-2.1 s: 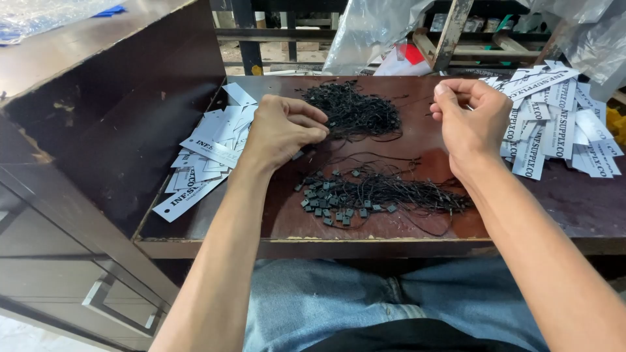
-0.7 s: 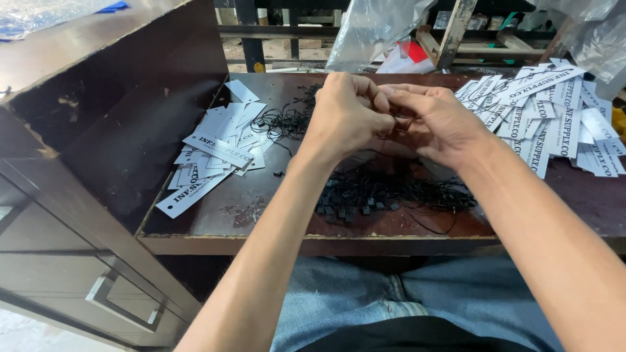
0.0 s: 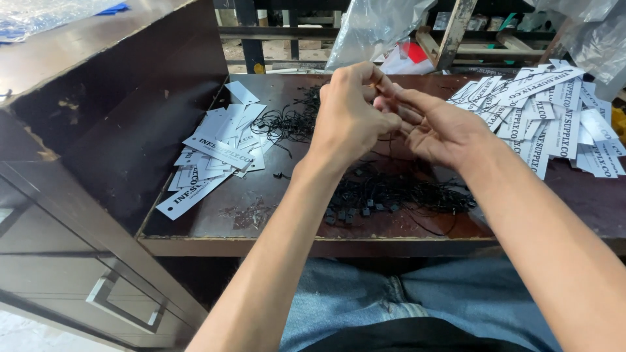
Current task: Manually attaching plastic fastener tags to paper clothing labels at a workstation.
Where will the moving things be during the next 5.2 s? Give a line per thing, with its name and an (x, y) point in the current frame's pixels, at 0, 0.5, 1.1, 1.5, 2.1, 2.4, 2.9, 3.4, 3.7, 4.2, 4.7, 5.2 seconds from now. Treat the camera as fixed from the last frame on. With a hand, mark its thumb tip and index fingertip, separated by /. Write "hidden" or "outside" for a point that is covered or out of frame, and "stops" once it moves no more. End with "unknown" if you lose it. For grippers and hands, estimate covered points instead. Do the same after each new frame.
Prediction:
white printed paper label: (217, 150) (217, 150) (222, 149) (226, 149) (255, 117) (273, 97) (362, 108) (353, 118) (354, 113) (360, 109) (362, 113) (361, 115)
black string fastener: (385, 104) (394, 106) (407, 118) (403, 123) (401, 123) (397, 124) (389, 124) (369, 122) (370, 120) (374, 118) (380, 119) (379, 121)
left hand: (393, 125)/(394, 101) (377, 139)/(383, 121) (241, 138)/(235, 124) (237, 165)/(226, 146) (203, 82)/(214, 100) (267, 93)/(274, 97) (357, 110)/(363, 111) (356, 124)/(369, 115) (344, 115)/(356, 116) (353, 118)/(363, 106) (375, 114)/(365, 108) (375, 120)/(372, 107)
right hand: (392, 91)/(383, 90) (408, 82)/(411, 83) (411, 89)/(410, 85) (405, 99)/(404, 97) (401, 105)/(400, 101) (394, 105)/(395, 102) (389, 99)/(389, 98) (364, 114)/(368, 107) (367, 107)/(370, 99) (374, 111)/(375, 98) (375, 108)/(372, 104) (380, 109)/(371, 101)

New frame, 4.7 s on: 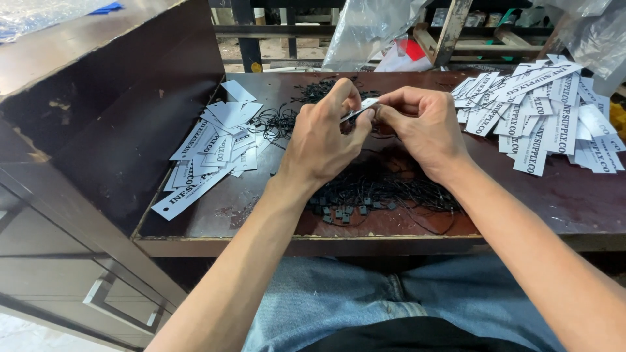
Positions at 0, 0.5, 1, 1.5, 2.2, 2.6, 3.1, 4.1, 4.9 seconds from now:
white printed paper label: (356, 111) (355, 113) (355, 116) (352, 119) (352, 118) (341, 110) (315, 99) (318, 103) (439, 61)
black string fastener: (376, 117) (374, 119) (374, 118) (370, 121) (370, 117) (369, 103) (362, 90) (366, 97) (444, 98)
left hand: (370, 113)/(359, 107) (370, 119)/(367, 106) (367, 122)/(372, 100) (367, 127)/(368, 125) (360, 129)/(359, 84) (351, 119)/(343, 77) (330, 101)/(312, 65) (333, 109)/(318, 67) (342, 101)/(322, 65)
right hand: (370, 107)/(367, 102) (375, 107)/(366, 100) (369, 100)/(365, 101) (357, 114)/(362, 108) (364, 107)/(366, 104) (382, 92)/(382, 96) (402, 85)/(398, 88) (393, 99)/(393, 92) (449, 90)/(448, 87)

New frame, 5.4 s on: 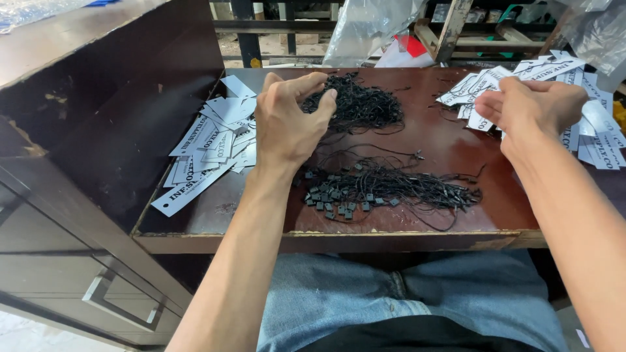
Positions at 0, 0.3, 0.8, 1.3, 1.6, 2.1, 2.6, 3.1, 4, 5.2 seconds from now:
white printed paper label: hidden hidden hidden hidden hidden hidden hidden (298, 82) (349, 103) (354, 106)
black string fastener: hidden hidden hidden (307, 153) (347, 131) (380, 115) (376, 117) (370, 120) (368, 115) (373, 113)
left hand: (334, 92)/(326, 77) (315, 79)/(325, 77) (265, 105)/(276, 101) (256, 105)/(266, 99) (242, 107)/(219, 97) (225, 104)/(223, 110) (220, 107)/(221, 106) (305, 102)/(290, 77) (352, 116)/(333, 50) (362, 110)/(370, 97)
right hand: (500, 89)/(506, 89) (455, 92)/(459, 93) (337, 142)/(333, 136) (307, 148)/(307, 155) (345, 103)/(344, 103) (384, 90)/(378, 91) (379, 95)/(375, 93) (372, 102)/(366, 97) (367, 91)/(364, 91) (371, 100)/(376, 82)

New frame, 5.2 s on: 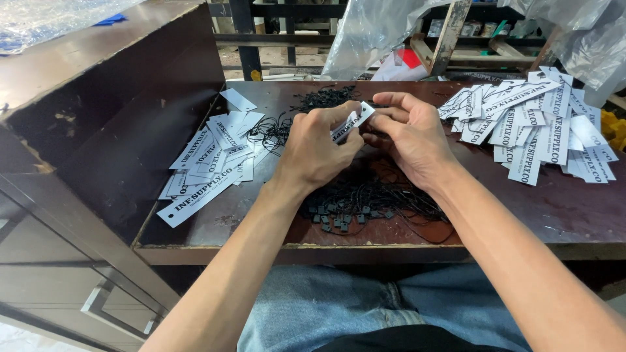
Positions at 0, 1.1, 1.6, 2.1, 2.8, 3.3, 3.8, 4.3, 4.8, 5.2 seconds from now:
white printed paper label: (350, 123) (341, 128) (339, 124) (330, 116) (298, 106) (278, 103) (278, 95) (305, 105) (322, 128) (328, 130)
black string fastener: (369, 129) (361, 128) (359, 128) (355, 121) (340, 102) (338, 94) (337, 92) (338, 112) (343, 122) (340, 118)
left hand: (358, 128)/(365, 115) (355, 126)/(367, 107) (351, 123)/(355, 93) (339, 124)/(337, 85) (307, 114)/(295, 77) (289, 110)/(272, 75) (287, 95)/(258, 64) (309, 96)/(260, 80) (328, 121)/(295, 87) (330, 116)/(345, 104)
right hand: (366, 117)/(372, 100) (359, 123)/(357, 110) (350, 124)/(358, 114) (359, 120)/(362, 110) (368, 111)/(374, 103) (388, 92)/(396, 89) (390, 106)/(395, 97) (360, 135)/(353, 131) (340, 128)/(336, 125) (343, 128)/(335, 119)

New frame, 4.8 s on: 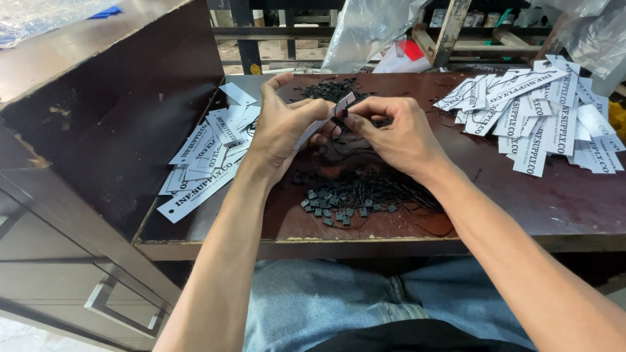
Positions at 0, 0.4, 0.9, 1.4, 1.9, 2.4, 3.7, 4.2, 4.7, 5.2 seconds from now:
white printed paper label: (323, 120) (328, 121) (321, 122) (311, 119) (318, 123) (310, 119) (385, 46) (481, 117) stops
black string fastener: (343, 113) (341, 109) (345, 110) (347, 105) (345, 104) (336, 105) (391, 95) hidden hidden hidden
left hand: (328, 112)/(294, 79) (330, 107)/(345, 94) (330, 95)/(336, 93) (331, 95)/(324, 89) (346, 106)/(334, 86) (336, 100)/(316, 82) (304, 80)/(302, 76) (302, 79)/(301, 79) (305, 89)/(313, 92) (292, 105)/(302, 102)
right hand: (341, 120)/(337, 117) (344, 119)/(335, 111) (347, 115)/(348, 113) (363, 112)/(360, 111) (326, 123)/(331, 125) (347, 111)/(340, 102) (388, 94)/(384, 88) (518, 84)/(529, 100) (457, 89)/(470, 106) (345, 124)/(346, 121)

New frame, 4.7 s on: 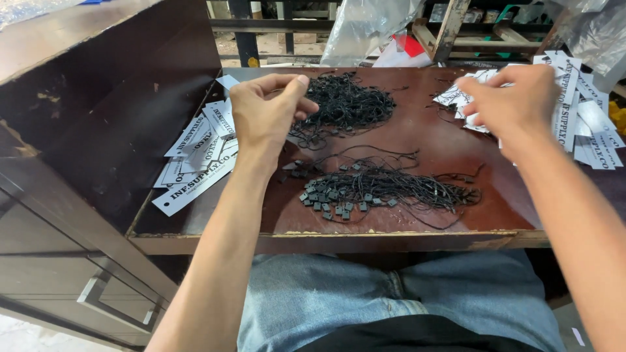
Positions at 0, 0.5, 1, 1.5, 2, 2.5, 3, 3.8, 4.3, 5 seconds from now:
black string fastener: hidden (331, 155) (331, 151) (330, 153) (349, 131) (359, 117) (355, 120) (350, 115) (357, 111) (350, 119)
left hand: (305, 80)/(313, 83) (291, 97)/(301, 94) (284, 101)/(288, 100) (235, 119)/(219, 110) (217, 119)/(209, 103) (202, 112)/(202, 97) (201, 109)/(205, 97) (197, 109)/(204, 92) (254, 130)/(218, 114) (269, 97)/(282, 88)
right hand: (459, 83)/(472, 99) (345, 116)/(346, 114) (337, 129)/(334, 127) (341, 132)/(344, 134) (346, 113)/(359, 109) (360, 99)/(348, 97) (363, 109)/(347, 101) (345, 103)/(348, 101) (353, 101)/(353, 99) (353, 109)/(350, 102)

